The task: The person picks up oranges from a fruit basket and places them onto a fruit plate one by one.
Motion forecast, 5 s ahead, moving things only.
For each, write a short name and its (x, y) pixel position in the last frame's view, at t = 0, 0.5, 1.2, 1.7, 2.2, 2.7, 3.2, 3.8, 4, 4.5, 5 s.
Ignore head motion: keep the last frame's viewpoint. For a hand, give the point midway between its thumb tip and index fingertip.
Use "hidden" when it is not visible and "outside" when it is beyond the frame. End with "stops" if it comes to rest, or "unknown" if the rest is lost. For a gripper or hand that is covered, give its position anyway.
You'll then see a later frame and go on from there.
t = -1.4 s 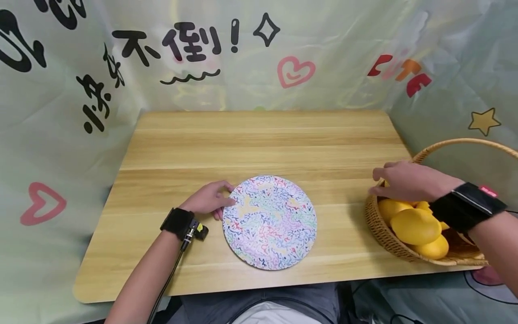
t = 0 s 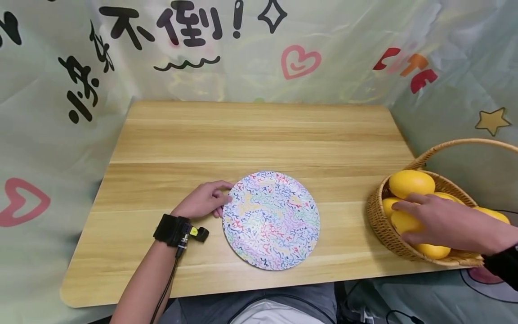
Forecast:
small yellow orange: (414, 222) (394, 211) (320, 204) (302, 210) (302, 205) (302, 202) (296, 194) stops
large yellow orange: (412, 184) (412, 184) (412, 184) (412, 184) (412, 184) (412, 184) (412, 184) (409, 185) (409, 186) (402, 182) (362, 189)
right hand: (402, 227) (384, 217) (315, 211) (297, 219) (299, 211) (306, 205) (348, 187) (402, 187) (404, 188) (393, 187) (353, 195)

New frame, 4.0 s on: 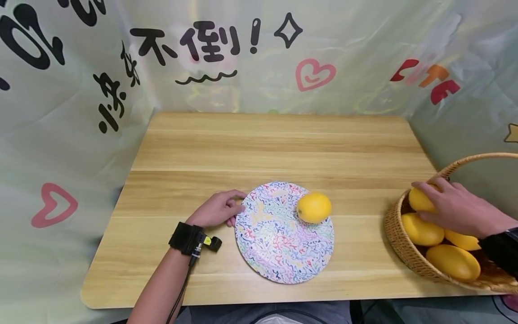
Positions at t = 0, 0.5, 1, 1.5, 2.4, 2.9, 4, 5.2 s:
large yellow orange: (430, 200) (422, 195) (378, 201) (334, 222) (323, 226) stops
right hand: (424, 201) (412, 200) (368, 207) (333, 233) (322, 237) (327, 236) (359, 224) (412, 229)

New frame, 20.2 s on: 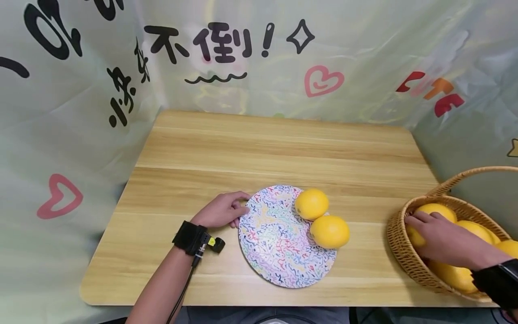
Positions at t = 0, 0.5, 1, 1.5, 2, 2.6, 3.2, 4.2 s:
small yellow orange: (423, 233) (413, 216) (370, 197) (319, 183) (288, 191) stops
right hand: (416, 237) (403, 220) (363, 202) (312, 190) (282, 197) (279, 201) (277, 203) (321, 198)

